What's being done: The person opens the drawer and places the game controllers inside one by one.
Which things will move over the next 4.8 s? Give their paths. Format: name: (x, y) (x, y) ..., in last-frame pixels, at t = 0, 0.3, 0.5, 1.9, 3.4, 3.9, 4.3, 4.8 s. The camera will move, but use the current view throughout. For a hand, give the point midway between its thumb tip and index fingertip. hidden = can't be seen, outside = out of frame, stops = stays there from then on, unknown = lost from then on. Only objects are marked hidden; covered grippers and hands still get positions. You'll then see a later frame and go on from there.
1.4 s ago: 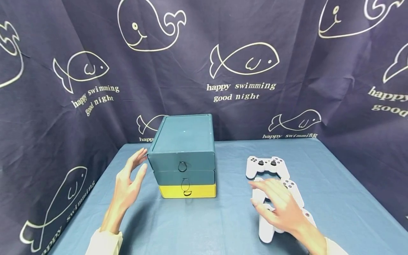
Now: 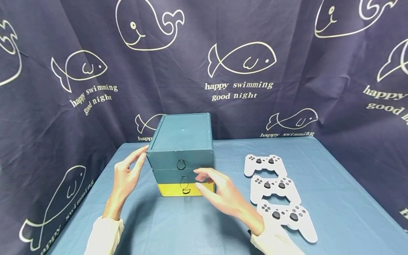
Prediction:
teal drawer with pull loop: (180, 160) (180, 160) (180, 160) (180, 161) (178, 174) (176, 179) (176, 184) (175, 187)
right hand: (199, 179) (190, 174) (186, 172) (178, 172) (176, 189) (175, 196) (174, 202) (173, 207)

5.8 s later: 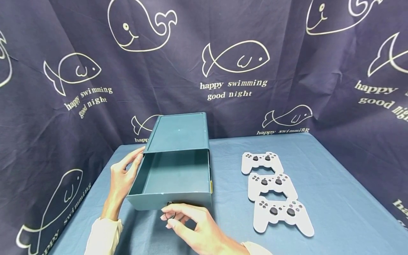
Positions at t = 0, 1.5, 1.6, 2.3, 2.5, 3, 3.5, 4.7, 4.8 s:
right hand: (170, 219) (182, 231) (190, 235) (280, 171) (291, 159) (289, 154) (286, 155) (278, 159) (277, 160)

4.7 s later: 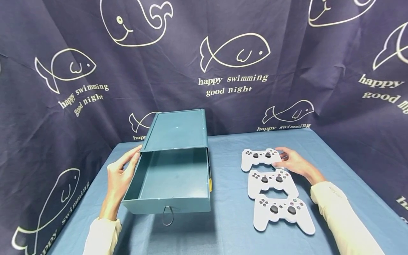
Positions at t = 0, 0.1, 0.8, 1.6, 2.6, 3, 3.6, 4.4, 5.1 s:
white game controller: (262, 157) (262, 157) (262, 157) (263, 157) (268, 151) (266, 150) (258, 150) (244, 148) (221, 150)
right hand: (278, 157) (278, 157) (277, 158) (278, 157) (287, 153) (286, 151) (280, 151) (269, 148) (247, 149)

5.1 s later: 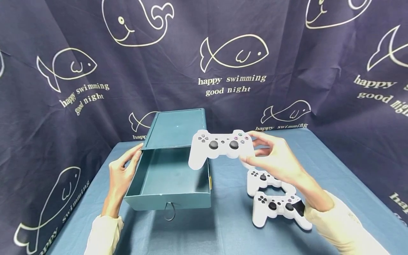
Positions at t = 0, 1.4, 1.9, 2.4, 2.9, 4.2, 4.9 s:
white game controller: (222, 146) (177, 160) (170, 162) (170, 167) (170, 169) (170, 177) (172, 174)
right hand: (247, 147) (199, 158) (192, 160) (190, 163) (190, 164) (188, 163) (195, 211)

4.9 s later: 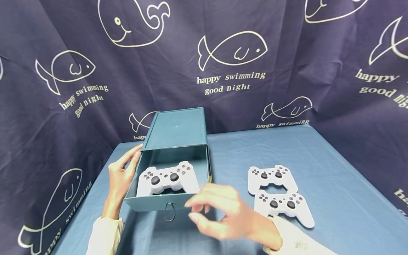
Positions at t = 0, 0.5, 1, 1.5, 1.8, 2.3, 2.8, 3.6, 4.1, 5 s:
teal drawer with pull loop: (168, 199) (168, 199) (168, 200) (168, 200) (168, 200) (168, 198) (170, 187) (173, 164) (174, 156) (175, 155)
right hand: (193, 212) (176, 223) (170, 222) (168, 221) (167, 220) (167, 218) (169, 206) (171, 178) (172, 169) (172, 166)

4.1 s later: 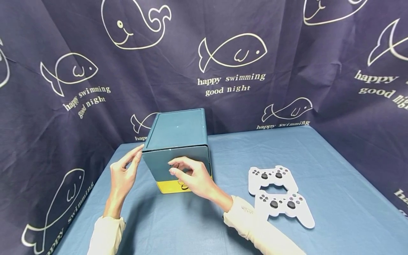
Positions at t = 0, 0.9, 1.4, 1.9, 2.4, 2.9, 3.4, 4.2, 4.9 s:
teal drawer with pull loop: (172, 177) (172, 177) (172, 177) (172, 177) (172, 177) (180, 171) (180, 170) (179, 176) (178, 185)
right hand: (173, 169) (173, 166) (176, 169) (189, 176) (185, 182) (180, 183) (180, 183) (179, 187) (177, 200)

